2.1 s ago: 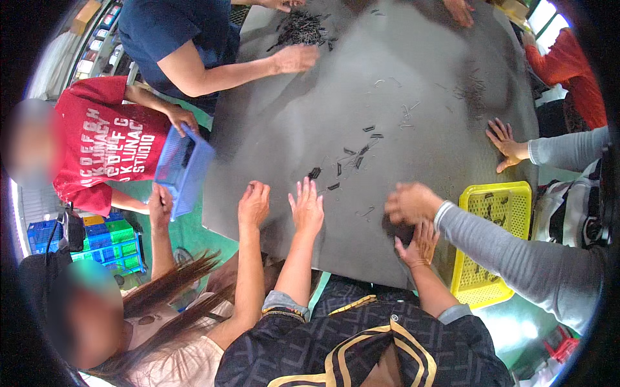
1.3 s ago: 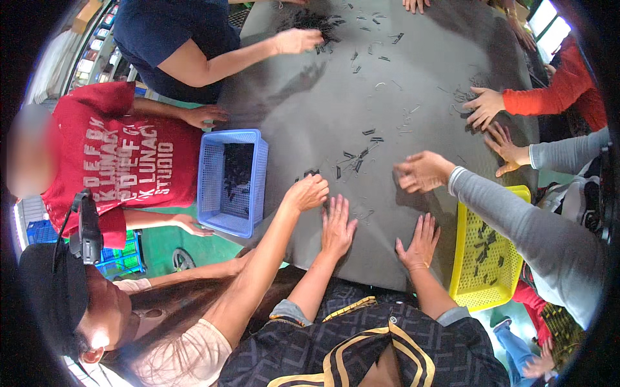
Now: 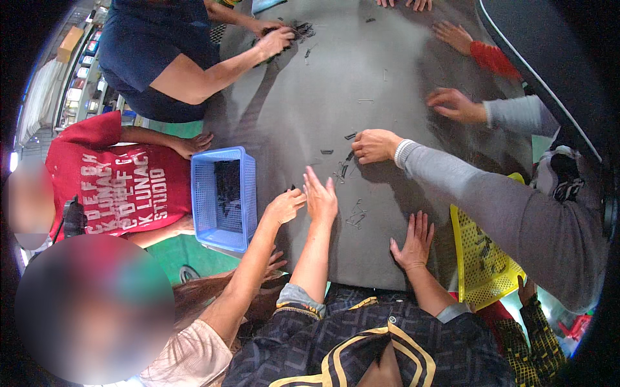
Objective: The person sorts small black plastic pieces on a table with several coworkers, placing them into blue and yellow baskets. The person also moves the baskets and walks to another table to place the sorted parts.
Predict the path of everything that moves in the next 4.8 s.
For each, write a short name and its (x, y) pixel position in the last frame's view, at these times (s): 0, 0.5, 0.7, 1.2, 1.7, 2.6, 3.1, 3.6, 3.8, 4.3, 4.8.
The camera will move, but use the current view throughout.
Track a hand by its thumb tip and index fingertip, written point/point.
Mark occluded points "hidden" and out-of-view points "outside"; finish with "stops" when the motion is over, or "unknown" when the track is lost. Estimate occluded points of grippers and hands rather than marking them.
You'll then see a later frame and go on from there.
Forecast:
left hand: (333, 182)/(309, 167) (331, 199)/(306, 186) (319, 190)/(297, 177) (345, 223)/(337, 204) (347, 226)/(337, 208) (414, 198)/(412, 178) (354, 161)/(339, 141) (353, 202)/(340, 186) (352, 204)/(340, 187) stops
right hand: (393, 241)/(414, 215) (396, 254)/(413, 231) (377, 212)/(368, 196) (365, 223)/(360, 207) (391, 253)/(411, 237) (396, 252)/(416, 227) unknown

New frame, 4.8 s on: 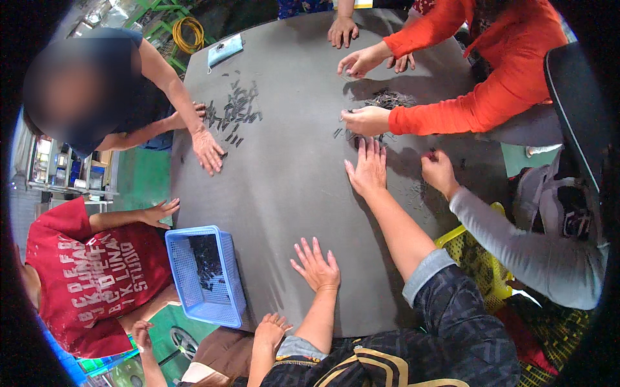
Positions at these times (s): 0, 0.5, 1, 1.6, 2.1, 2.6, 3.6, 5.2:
right hand: (347, 162)/(365, 140) (324, 161)/(334, 137) (326, 192)/(335, 166) (292, 231)/(296, 202) (378, 252)/(388, 223) (327, 275)/(330, 245) (398, 276)/(424, 254) (370, 287)/(368, 264)

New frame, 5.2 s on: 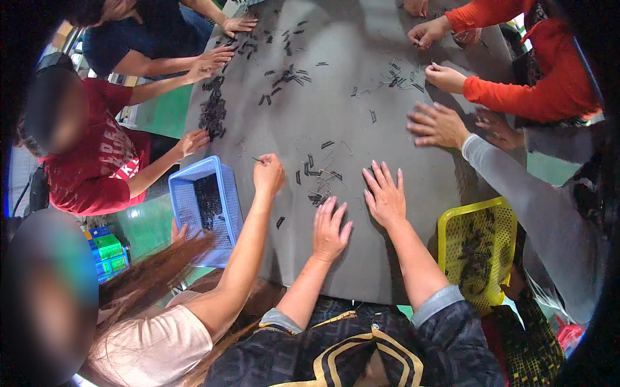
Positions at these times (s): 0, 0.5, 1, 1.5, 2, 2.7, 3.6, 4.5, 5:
left hand: (347, 218)/(341, 200) (392, 168)/(388, 145) (316, 213)/(316, 197) (310, 218)/(314, 202) (308, 228)/(309, 210) (317, 220)/(326, 201) (371, 259)/(374, 240) (336, 194)/(329, 176) (370, 260)/(373, 239)
right hand: (367, 194)/(369, 170) (362, 244)/(373, 223) (363, 245)/(369, 223) (339, 242)/(334, 220) (337, 225)/(332, 201) (332, 231)/(327, 211) (385, 211)/(395, 189) (383, 207)/(397, 185) (397, 200)/(409, 181)

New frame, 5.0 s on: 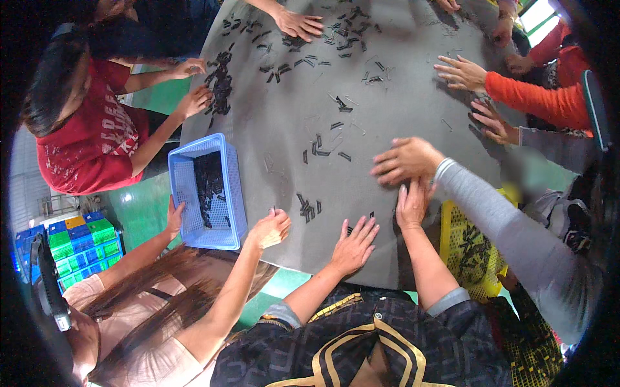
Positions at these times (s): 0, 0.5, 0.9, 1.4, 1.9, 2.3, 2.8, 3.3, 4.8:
bunch of small black plastic pieces: (319, 147) (319, 147) (319, 147) (329, 145) (326, 170) (325, 178) (328, 192) (328, 193) hidden
left hand: (373, 247)/(377, 227) (357, 185)/(352, 162) (370, 165)/(360, 143) (349, 144)/(338, 132) (339, 164)/(321, 143) (332, 178)/(311, 158) (327, 202)/(322, 184) (349, 202)/(349, 179) (280, 174)/(256, 177)
right hand: (402, 188)/(415, 171) (369, 199)/(377, 173) (373, 200)/(379, 175) (376, 198)/(388, 172) (376, 197)/(389, 171) unknown

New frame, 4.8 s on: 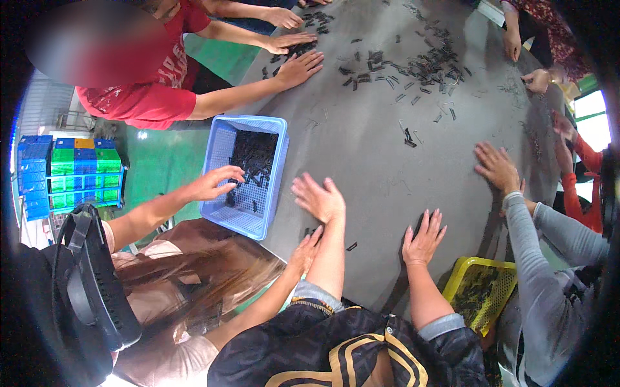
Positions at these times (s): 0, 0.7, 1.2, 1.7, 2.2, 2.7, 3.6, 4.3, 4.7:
small black plastic piece: (408, 135) (408, 135) (408, 135) (408, 135) (389, 139) (386, 143) hidden hidden hidden
left hand: (327, 181)/(302, 175) (370, 137)/(365, 116) (397, 133)/(403, 127) (378, 141)/(377, 139) (381, 146)/(380, 139) (380, 152)/(378, 134) (436, 161)/(430, 132) (436, 217)/(433, 187) (377, 142)/(360, 120)

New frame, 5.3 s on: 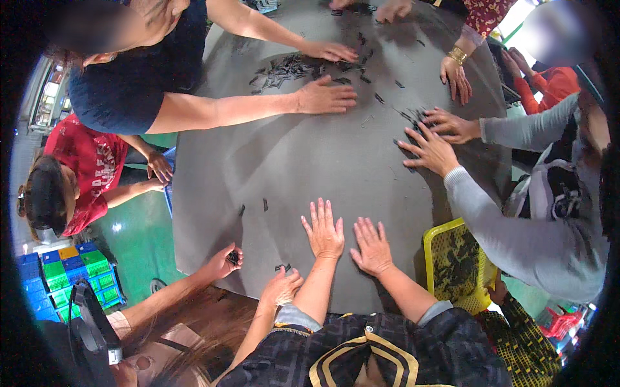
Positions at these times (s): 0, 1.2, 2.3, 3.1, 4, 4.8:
left hand: (340, 221)/(326, 201) (338, 222)/(326, 204) (385, 182)/(387, 172) (362, 181)/(363, 173) (341, 169)/(342, 163) (309, 192)/(305, 187)
right hand: (352, 251)/(356, 224) (385, 220)/(399, 201) (381, 218)/(401, 200) (379, 213)/(404, 197) (379, 212)/(405, 196) (384, 203)/(407, 187)

